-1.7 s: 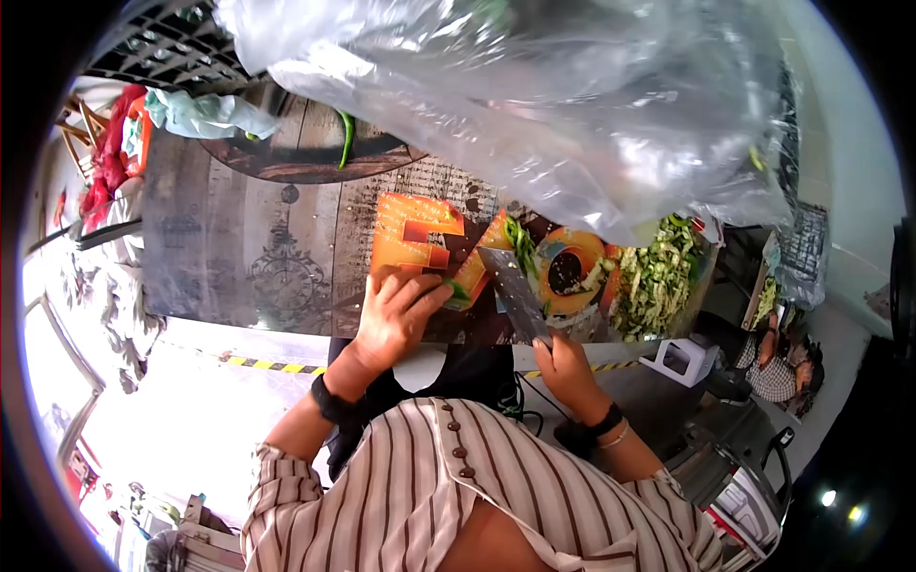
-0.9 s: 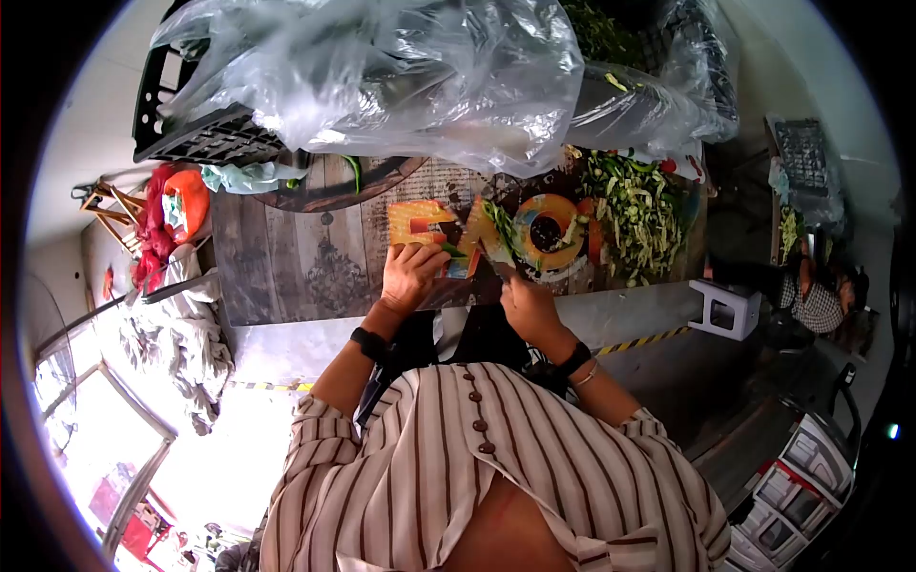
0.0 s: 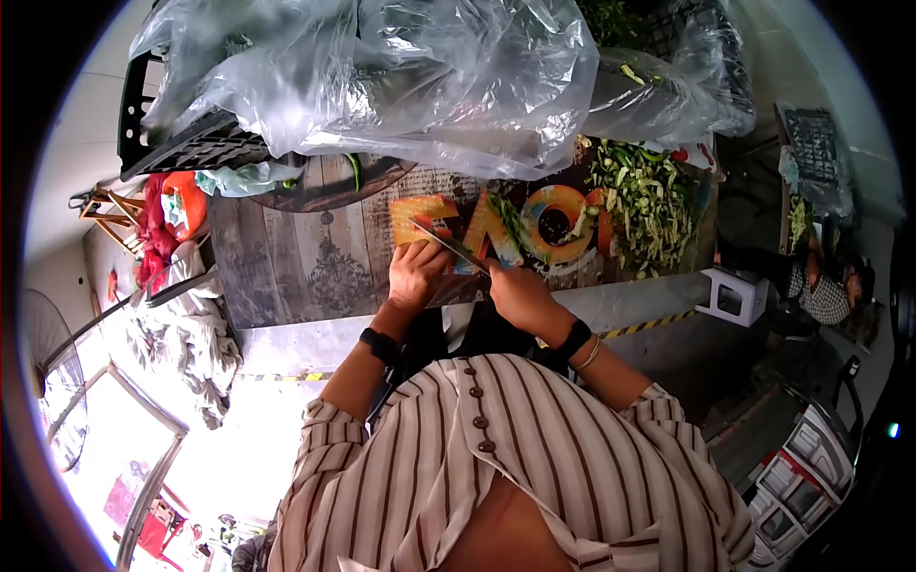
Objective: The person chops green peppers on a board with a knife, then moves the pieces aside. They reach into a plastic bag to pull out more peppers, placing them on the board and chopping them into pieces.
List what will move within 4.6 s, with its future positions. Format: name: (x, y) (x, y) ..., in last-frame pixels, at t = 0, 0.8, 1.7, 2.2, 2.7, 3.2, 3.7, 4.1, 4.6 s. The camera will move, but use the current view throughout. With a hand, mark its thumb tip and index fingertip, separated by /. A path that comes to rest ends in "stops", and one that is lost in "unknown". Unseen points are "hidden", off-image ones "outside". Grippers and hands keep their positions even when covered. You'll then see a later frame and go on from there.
steel cleaver with dark handle: (451, 245) (441, 233) (445, 238) (446, 235) (438, 239) (429, 228) (443, 227) (421, 241) (415, 228)
split green pepper: (449, 250) (448, 244) (447, 248) (444, 244) (449, 249) (441, 244) (440, 250) (433, 253) (430, 247)
left hand: (449, 268)/(450, 252) (447, 263)/(451, 251) (444, 260)/(446, 252) (446, 260)/(445, 247) (443, 261)/(444, 249) (442, 262)/(439, 248) (432, 266)/(431, 250) stops
right hand: (494, 280)/(489, 262) (481, 271)/(485, 275) (482, 277)/(492, 278) (463, 257)/(472, 263) (481, 276)/(492, 277) (453, 255)/(463, 260) (468, 258)/(476, 262) (473, 271)/(481, 274) (441, 253)/(451, 258)

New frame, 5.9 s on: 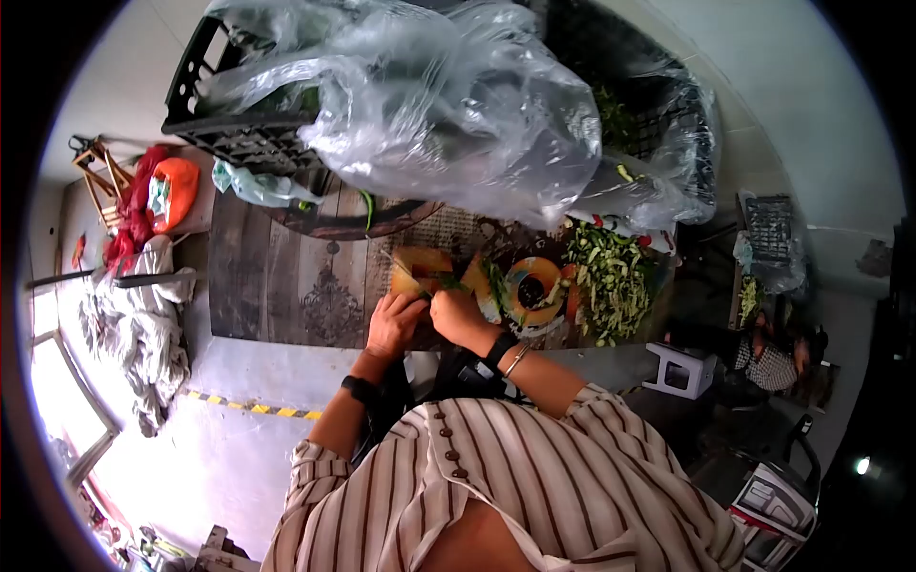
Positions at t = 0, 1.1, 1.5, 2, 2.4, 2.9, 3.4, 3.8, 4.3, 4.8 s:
steel cleaver with dark handle: (412, 277) (505, 277) (545, 275) (558, 270) (553, 270) (528, 270) (469, 278) (434, 294) (421, 292) (413, 285)
split green pepper: (428, 292) (459, 301) (459, 301) (459, 301) (459, 301) (459, 301) (434, 304) (431, 301) (426, 299) (421, 299)
left hand: (419, 312)/(423, 299) (494, 283)/(512, 267) (636, 188)/(656, 173) (626, 170)/(635, 164) (662, 131)/(694, 116) (417, 273)/(430, 255) (423, 313)/(430, 299) stops
right hand: (429, 306)/(437, 307) (525, 307)/(531, 311) (560, 313)/(564, 324) (571, 306)/(574, 316) (567, 306)/(570, 315) (546, 306)/(553, 312) (488, 310)/(499, 317) (467, 323)/(474, 324) (460, 327)/(465, 329) (448, 320)/(453, 324)

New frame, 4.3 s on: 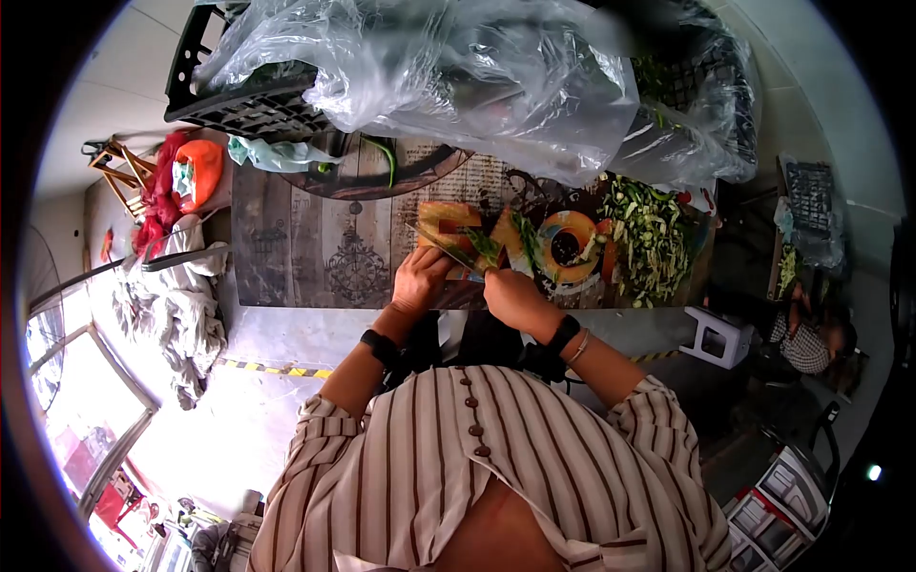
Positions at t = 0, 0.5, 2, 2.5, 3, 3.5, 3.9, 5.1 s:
steel cleaver with dark handle: (448, 249) (440, 242) (442, 248) (440, 240) (440, 252) (423, 224) (432, 253) (421, 244)
split green pepper: (452, 256) (447, 256) (442, 258) (443, 256) (439, 262) (436, 262) stops
left hand: (460, 275)/(456, 259) (454, 275)/(452, 259) (443, 270)/(442, 261) (438, 269)/(443, 257) (435, 273)/(439, 261) stops
right hand: (489, 285)/(494, 287) (476, 278)/(482, 281) (482, 283)/(488, 284) (461, 267)/(469, 273) (479, 282)/(486, 287) (454, 258)/(462, 264) (469, 281)/(475, 281) (446, 273)/(456, 276)

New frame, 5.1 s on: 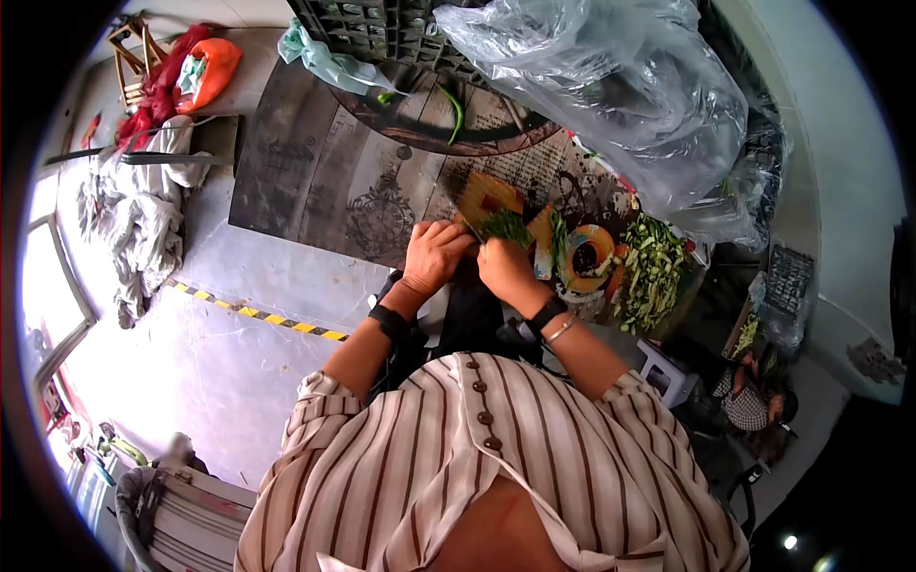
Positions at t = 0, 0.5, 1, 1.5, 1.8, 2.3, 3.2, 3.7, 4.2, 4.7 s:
steel cleaver with dark handle: (461, 213) (468, 229) (454, 208) (470, 234) (451, 216) (467, 236) (466, 232) (455, 207) (462, 234) (457, 200)
right hand: (480, 250)/(487, 256) (503, 277)/(504, 279) (481, 247)/(482, 251) (503, 272)/(506, 275) (483, 259)/(484, 262) (496, 270)/(501, 273) (494, 270)/(504, 277) (474, 239)/(483, 250) (489, 274)/(499, 281) (480, 245)/(488, 254)

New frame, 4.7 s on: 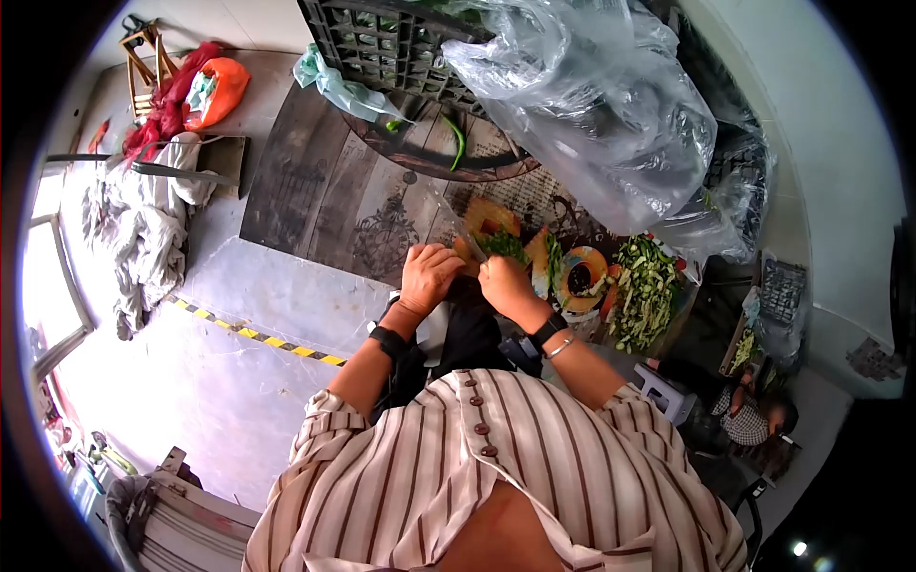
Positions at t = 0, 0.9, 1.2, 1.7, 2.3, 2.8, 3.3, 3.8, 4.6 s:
steel cleaver with dark handle: (458, 223) (495, 213) (586, 284) (566, 280) (555, 277) (680, 297) (728, 284) (686, 294) (657, 294)
bunch of thin green pepper strips: (554, 259) (554, 259) (554, 259) (554, 259) (551, 262) (684, 283) hidden hidden hidden
large clear plastic bag of whole peppers: (580, 100) (580, 100) (580, 100) (580, 100) (580, 100) (580, 100) (580, 100) (580, 100) (574, 41)
left hand: (457, 267)/(459, 259) (463, 266)/(463, 257) (462, 263)/(466, 220) (496, 258)/(510, 220) (537, 264)/(553, 232) (673, 282)/(700, 254) (647, 199)/(672, 176) (529, 23)/outside outside
right hand: (480, 265)/(487, 274) (504, 257)/(512, 274) (570, 312)/(569, 322) (556, 308)/(554, 327) (544, 305)/(547, 320) (656, 326)/(652, 349) (704, 300)/(699, 314) (664, 310)/(660, 318) (634, 313)/(628, 320)

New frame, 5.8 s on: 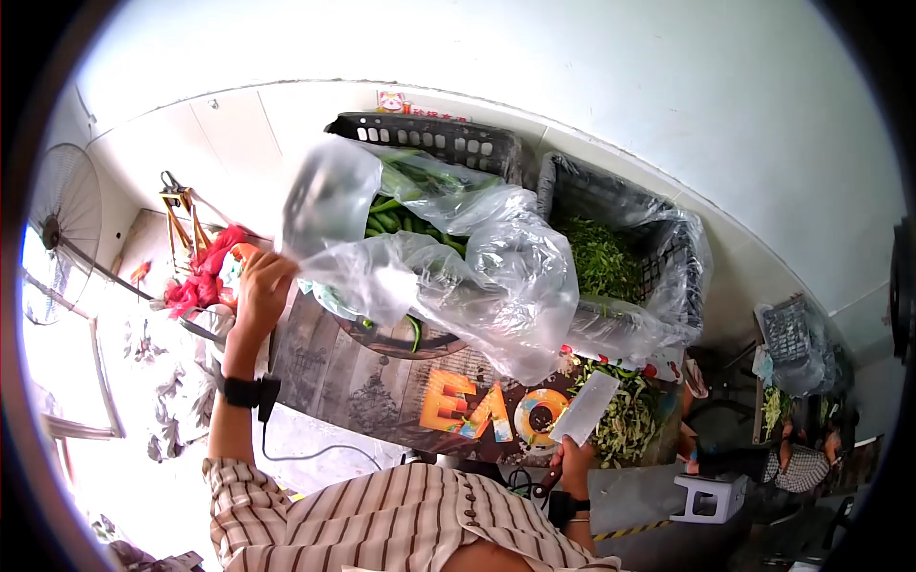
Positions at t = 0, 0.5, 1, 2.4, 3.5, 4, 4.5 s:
steel cleaver with dark handle: (584, 410) (573, 413) (574, 413) (579, 419) (582, 435) (583, 430) (577, 423)
handful of whole green peppers: hidden hidden hidden hidden (377, 213) (369, 196) (323, 193)
left hand: (288, 269)/(292, 266) (290, 345)/(294, 332) (258, 274)/(255, 260) (322, 203)/(330, 187) (363, 227)/(391, 218) (371, 207)/(372, 186) (316, 207)/(310, 193)
right hand: (565, 432)/(564, 438) (557, 434)/(553, 436) (557, 435)/(556, 435) (562, 438)/(561, 444) (564, 451)/(564, 457) (567, 449)/(564, 453) (562, 442)/(561, 452)

